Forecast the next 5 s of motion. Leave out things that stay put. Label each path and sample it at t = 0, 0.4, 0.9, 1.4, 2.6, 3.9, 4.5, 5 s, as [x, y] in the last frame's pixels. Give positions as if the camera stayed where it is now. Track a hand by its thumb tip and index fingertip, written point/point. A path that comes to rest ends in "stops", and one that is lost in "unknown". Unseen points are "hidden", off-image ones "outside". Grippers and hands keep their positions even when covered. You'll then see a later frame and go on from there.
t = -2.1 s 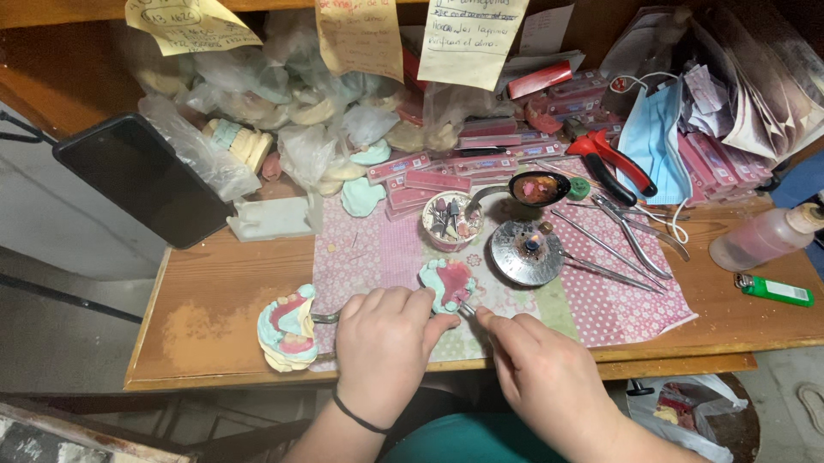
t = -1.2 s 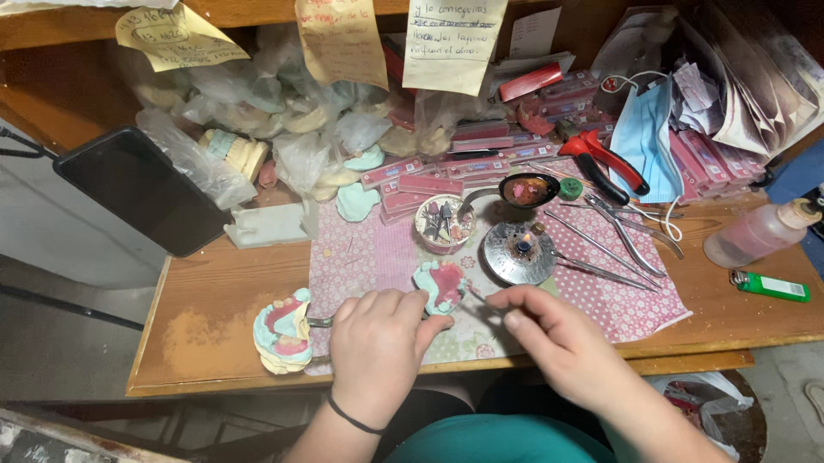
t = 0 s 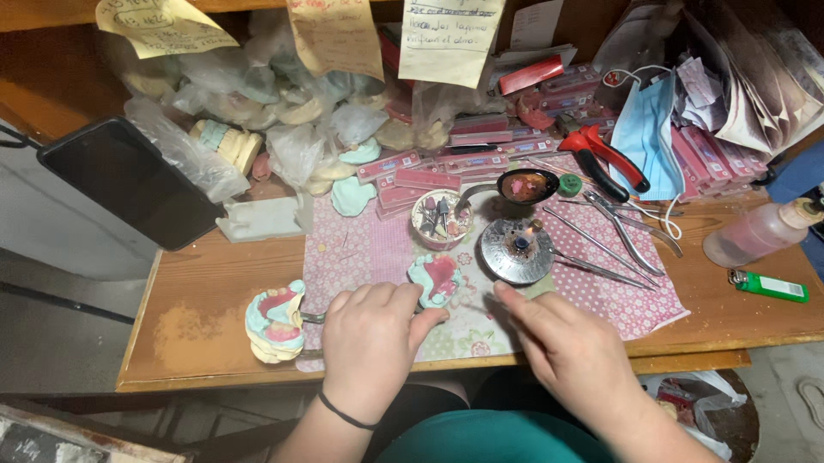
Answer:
metal scalpel: [491, 302] [473, 302] [473, 300] [476, 300] [474, 298] [479, 297] [517, 309] [570, 291]
right hand: [516, 328]/[501, 288] [485, 324]/[485, 311] [483, 319]/[485, 311] [487, 319]/[487, 311] [483, 315]/[487, 310] [488, 316]/[493, 313] [514, 327]/[520, 303] [580, 300]/[574, 281]

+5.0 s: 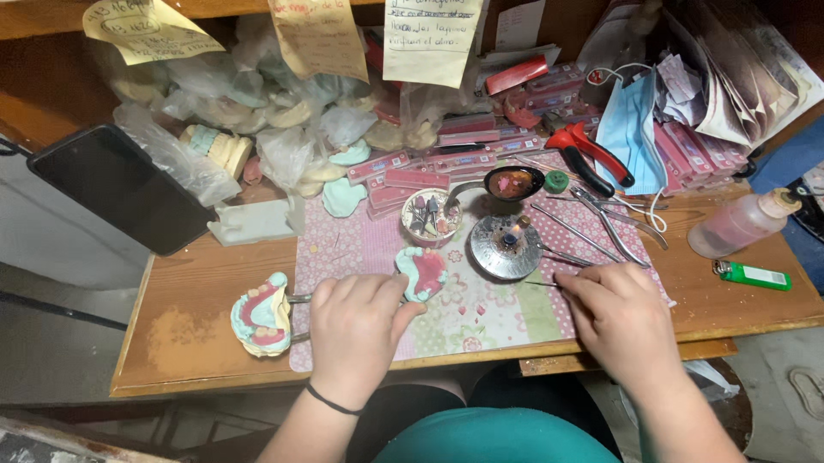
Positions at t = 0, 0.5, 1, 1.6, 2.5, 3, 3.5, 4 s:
metal scalpel: [559, 286] [585, 293] stops
hinged articulator with dental casts and pink wax: [421, 271] [427, 270] [449, 268] [476, 267] [435, 273] [469, 286] [422, 293] [422, 293]
steel pliers: [608, 220] [608, 220] [608, 220] [608, 220] [608, 220] [608, 220] [606, 224] [655, 225]
left hand: [428, 306]/[402, 288] [428, 303]/[406, 286] [432, 303]/[411, 281] [437, 295]/[416, 275] [422, 299]/[414, 279] [433, 324]/[417, 293] [345, 324]/[343, 318] [325, 246]/[327, 239]
right hand: [567, 293]/[561, 275] [472, 342]/[458, 318] [577, 338]/[559, 316] [718, 335]/[698, 305] outside [713, 312]/[721, 302] [611, 250]/[628, 252] [656, 244]/[663, 252]

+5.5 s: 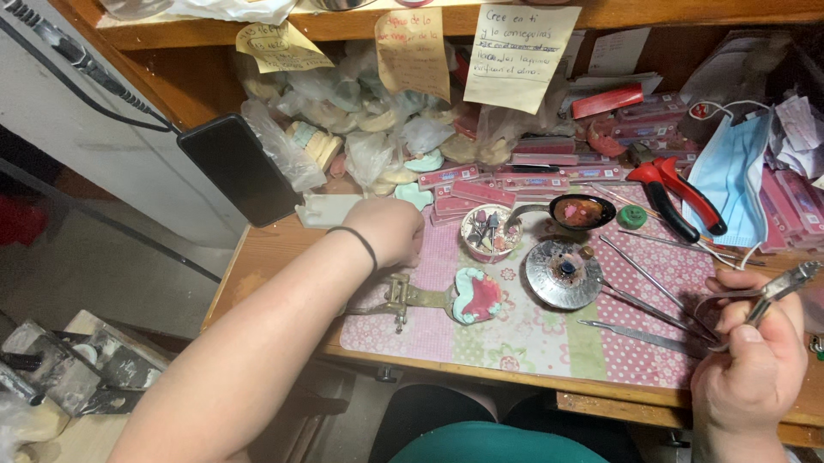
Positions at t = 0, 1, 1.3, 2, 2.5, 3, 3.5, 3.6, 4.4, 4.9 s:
steel pliers: [762, 302] [753, 297] [748, 294] [745, 294] [744, 293] [742, 292] [742, 292] [743, 292] [746, 291] [761, 290]
left hand: [407, 254]/[406, 251] [405, 258]/[405, 257] [407, 259]/[427, 263] [406, 256]/[425, 262] [410, 255]/[419, 260] [408, 253]/[415, 258] [405, 248]/[418, 245] [405, 251]/[427, 246] [403, 247]/[412, 245] [407, 243]/[401, 245]
right hand: [736, 333]/[716, 333] [731, 327]/[711, 329] [732, 322]/[710, 328] [730, 321]/[706, 329] [730, 319]/[706, 327] [728, 319]/[703, 327] [727, 319]/[705, 326] [728, 318]/[703, 325] [728, 319]/[705, 327] [741, 318]/[723, 321]

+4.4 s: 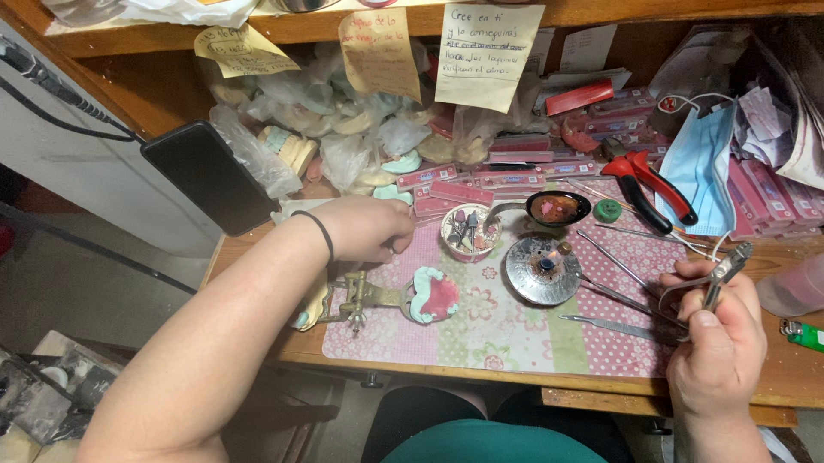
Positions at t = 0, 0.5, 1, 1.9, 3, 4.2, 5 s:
steel pliers: [716, 284] [730, 282] [543, 308] [533, 338] [507, 348] [519, 368] [522, 371]
small thin piece of wire: hidden hidden [485, 344] [497, 330] [475, 327] [495, 352] [501, 360]
left hand: [382, 253]/[392, 251] [386, 250]/[380, 252] [480, 350]/[469, 352] [492, 338]/[488, 334] [471, 337]/[460, 339] [489, 364]/[487, 360] [495, 375]/[490, 370]
right hand: [701, 312]/[679, 320] [712, 310]/[696, 314] [512, 340]/[500, 327] [508, 333]/[522, 339] [516, 364]/[480, 355] [529, 361]/[505, 375] [520, 360]/[508, 369]

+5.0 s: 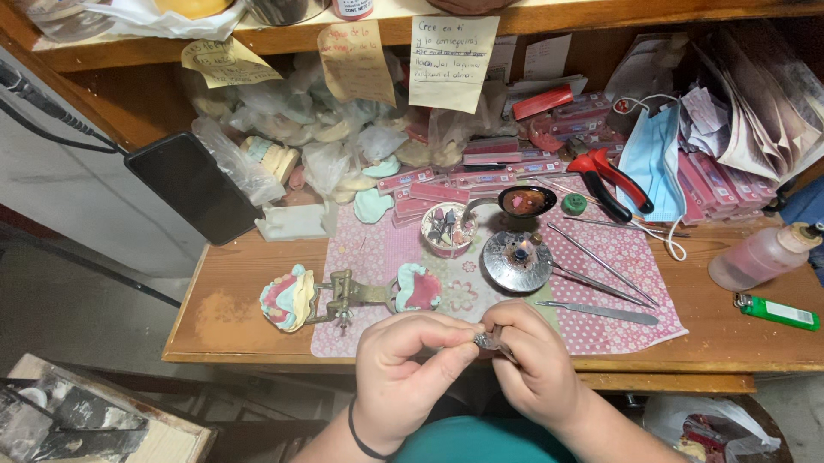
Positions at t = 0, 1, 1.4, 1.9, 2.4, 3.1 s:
steel pliers: [500, 347] [504, 350] [504, 354] [491, 314] [480, 328] [489, 313]
small thin piece of wire: [479, 336] [487, 341] [482, 343] [462, 345] hidden hidden
left hand: [473, 346]/[468, 342] [485, 351]/[477, 349] [479, 352]/[471, 351] [460, 350]/[459, 344] [424, 343]/[419, 342] [427, 305]/[421, 307]
right hand: [497, 337]/[486, 347] [505, 338]/[499, 354] [502, 345]/[493, 370] [467, 346]/[470, 346] [456, 347]/[452, 339] [469, 333]/[462, 327]

